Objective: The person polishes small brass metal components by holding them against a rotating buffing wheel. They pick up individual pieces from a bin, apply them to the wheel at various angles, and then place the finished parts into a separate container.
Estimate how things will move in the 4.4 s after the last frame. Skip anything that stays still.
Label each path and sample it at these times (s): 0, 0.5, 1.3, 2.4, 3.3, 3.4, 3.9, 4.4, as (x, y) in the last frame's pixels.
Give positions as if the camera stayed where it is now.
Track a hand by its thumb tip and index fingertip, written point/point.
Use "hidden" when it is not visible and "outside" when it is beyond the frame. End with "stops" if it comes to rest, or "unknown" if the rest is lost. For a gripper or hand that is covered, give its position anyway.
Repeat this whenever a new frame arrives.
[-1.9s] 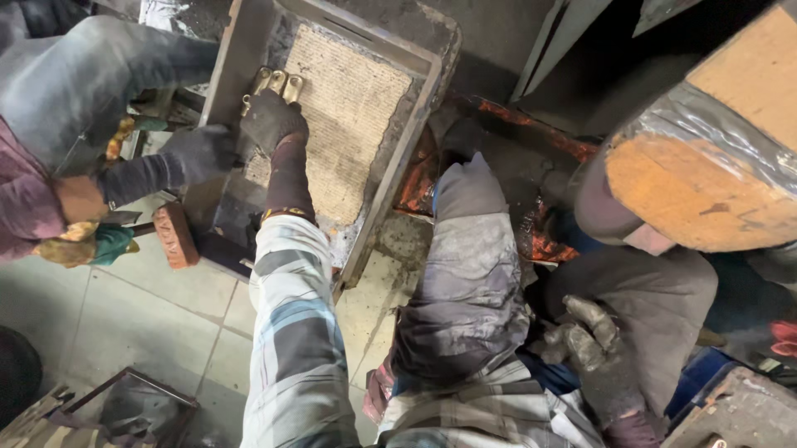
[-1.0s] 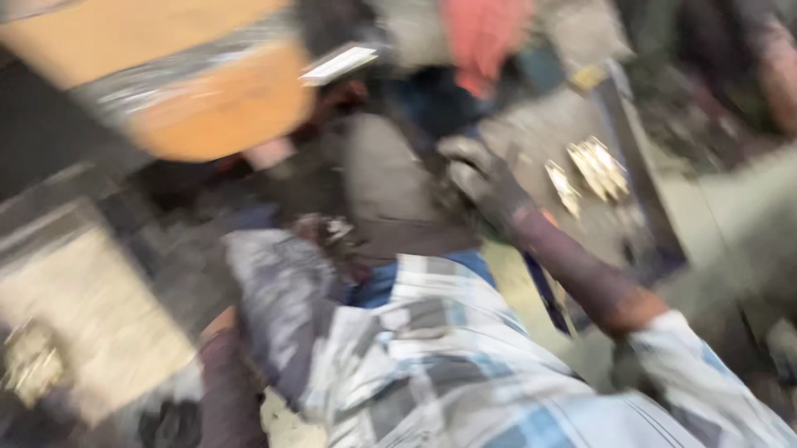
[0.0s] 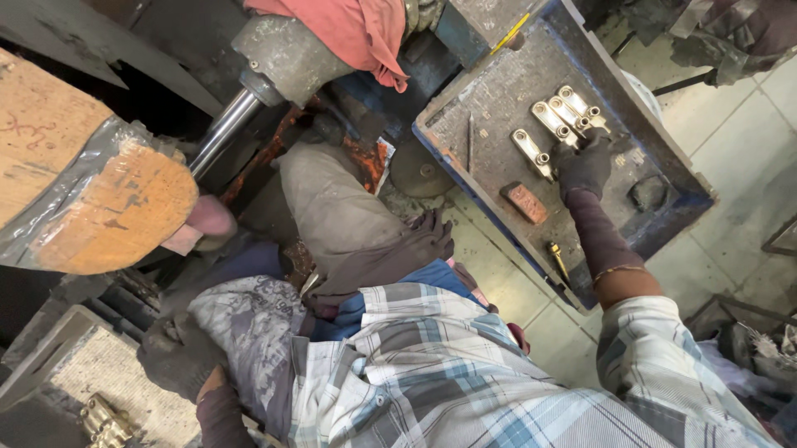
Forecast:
brass tap body: (554, 123) (551, 107) (485, 84) (376, 239) (277, 244) (275, 240) (284, 233) (295, 239)
reddish-brown polishing compound bar: (524, 203) (524, 203) (524, 203) (524, 203) (526, 171) (514, 173) (269, 266) (270, 294)
left hand: (185, 315)/(176, 326) (190, 316)/(175, 323) (203, 305)/(207, 287) (280, 303)/(301, 292) (219, 269)/(231, 263) (217, 273)/(228, 267) (218, 282)/(237, 274) (224, 281)/(241, 270)
right hand: (563, 147)/(583, 138) (541, 125)/(552, 128) (449, 147)/(435, 121) (340, 292)/(318, 270) (506, 187)/(525, 172) (505, 163)/(513, 139) (290, 261)/(269, 244) (263, 296)/(256, 278)

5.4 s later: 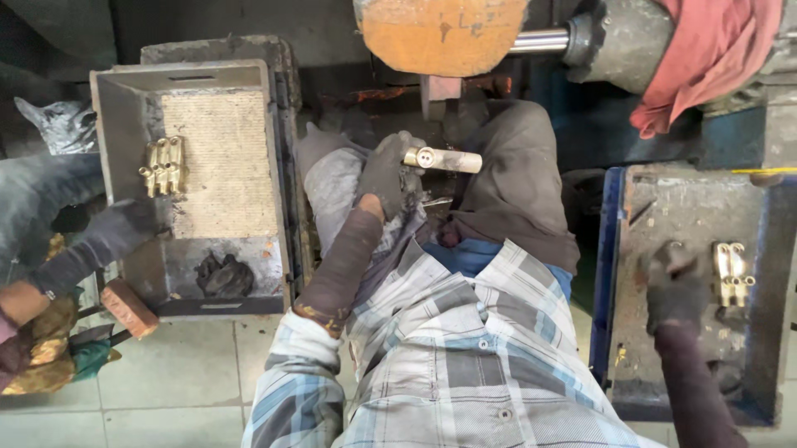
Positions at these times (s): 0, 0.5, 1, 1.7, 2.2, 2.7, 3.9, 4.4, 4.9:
brass tap body: (442, 159) (490, 198) (476, 207) (438, 142) (426, 144) (432, 140) (431, 143) (429, 152) (425, 158)
reddish-brown polishing compound bar: (576, 286) (624, 323) stops
left hand: (400, 134)/(416, 141) (445, 155)/(468, 172) (432, 162)/(450, 174) (406, 116)/(425, 119) (398, 123)/(410, 126) (397, 115)/(416, 119) (402, 118)/(418, 130) (396, 126)/(410, 134) (392, 158)/(390, 147)
right hand: (648, 258)/(668, 263) (617, 258)/(628, 247) (485, 246)/(498, 205) (435, 159)/(430, 151) (424, 157)/(424, 155) (433, 155)/(426, 154) (437, 155)/(431, 160) (435, 162)/(436, 159) (439, 173)/(434, 162)

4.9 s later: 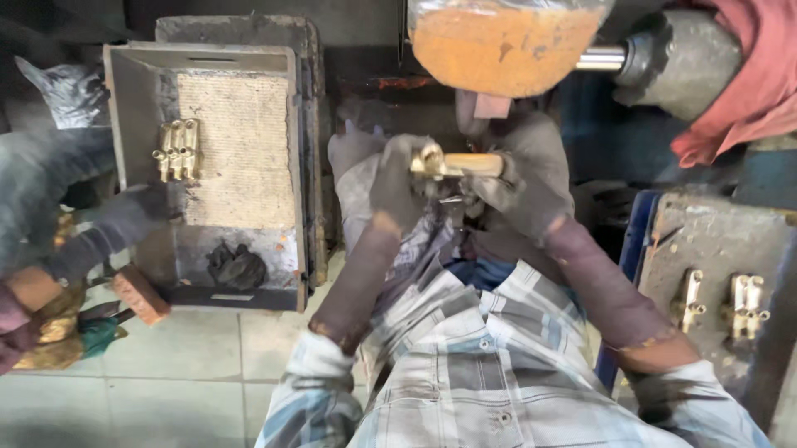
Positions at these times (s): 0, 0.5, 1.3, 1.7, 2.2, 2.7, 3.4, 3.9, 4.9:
brass tap body: (456, 163) (472, 198) (450, 138) (445, 134) (446, 141) (463, 141) (540, 202) (527, 217) (461, 143)
left hand: (422, 160)/(419, 149) (451, 223)/(446, 184) (435, 122)/(437, 123) (426, 122)/(431, 125) (430, 124)/(434, 130) (452, 176)/(447, 150) (386, 174)/(376, 148) (468, 184)/(497, 189) (431, 131)/(447, 152)
right hand: (471, 179)/(465, 168) (483, 204)/(470, 182) (449, 165)/(437, 151) (442, 150)/(430, 140) (446, 160)/(433, 155) (482, 155)/(456, 150) (554, 257)/(498, 211) (555, 245)/(543, 204) (488, 107)/(471, 130)

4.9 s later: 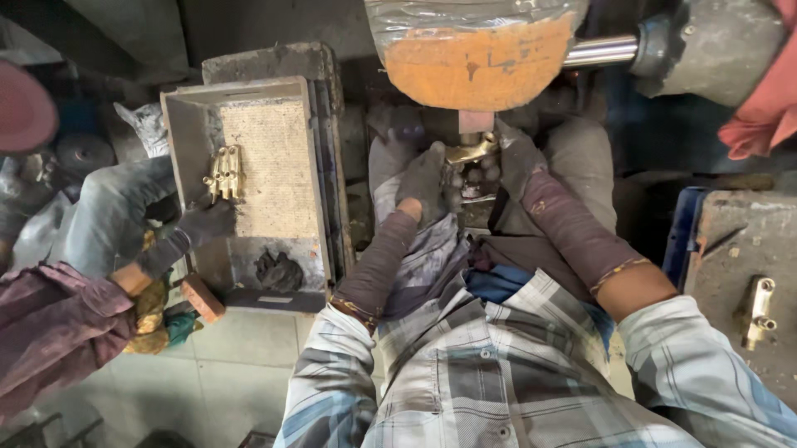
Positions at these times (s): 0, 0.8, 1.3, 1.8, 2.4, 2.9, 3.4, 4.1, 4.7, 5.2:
brass tap body: (471, 152) (474, 149) (472, 154) (470, 145) (471, 153) (487, 146) (496, 239) (509, 245) (480, 164) (477, 165)
left hand: (437, 143)/(457, 162) (441, 143)/(455, 160) (436, 142)/(457, 163) (436, 134)/(454, 159) (437, 138)/(458, 164) (449, 135)/(470, 164) (484, 184)/(498, 185) (410, 187)/(403, 175) (452, 135)/(480, 147) (451, 140)/(483, 141)
right hand: (497, 113)/(482, 136) (497, 151)/(498, 121) (501, 142)/(493, 125) (497, 127)/(491, 122) (501, 166)/(496, 131) (511, 124)/(505, 143) (530, 274)/(491, 237) (532, 302)/(487, 250) (475, 175)/(465, 182) (469, 181)/(459, 183)

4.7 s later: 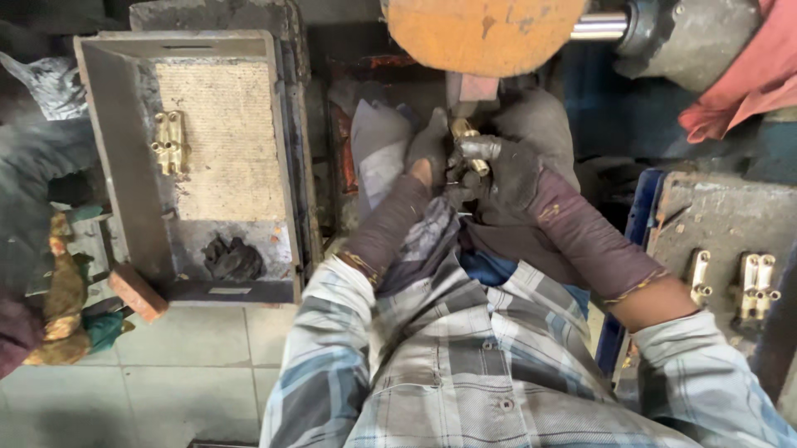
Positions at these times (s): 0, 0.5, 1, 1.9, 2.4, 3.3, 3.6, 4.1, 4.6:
brass tap body: (468, 141) (462, 142) (455, 137) (505, 182) (473, 131) (464, 132) (508, 190) (558, 221) (484, 137)
left hand: (437, 110)/(464, 124) (434, 116)/(465, 119) (423, 108)/(447, 116) (466, 144)/(465, 144) (437, 102)/(474, 119) (426, 117)/(440, 112) (478, 185)/(470, 151) (487, 196)/(511, 177) (444, 126)/(456, 125)
right hand: (468, 149)/(456, 157) (459, 157)/(448, 159) (461, 159)/(453, 159) (512, 209)/(493, 198) (469, 124)/(459, 134) (480, 171)/(465, 162) (525, 229)/(514, 179) (579, 245)/(586, 205) (526, 146)/(508, 136)

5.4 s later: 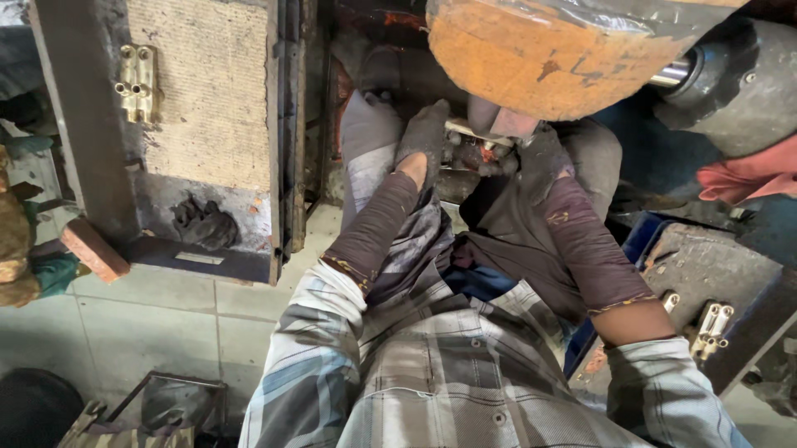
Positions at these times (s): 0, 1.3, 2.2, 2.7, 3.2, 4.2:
brass tap body: (481, 136) (483, 139) (491, 141) (496, 133) (532, 285) (567, 299)
left hand: (443, 102)/(454, 115) (454, 107)/(463, 120) (453, 101)/(467, 125) (461, 99)/(473, 112) (500, 218)/(528, 217) (551, 250)/(584, 240)
right hand: (506, 141)/(499, 143) (512, 138)/(502, 141) (521, 136)/(512, 145) (529, 155)/(514, 147) (543, 351)/(569, 294) (539, 355)/(584, 303)

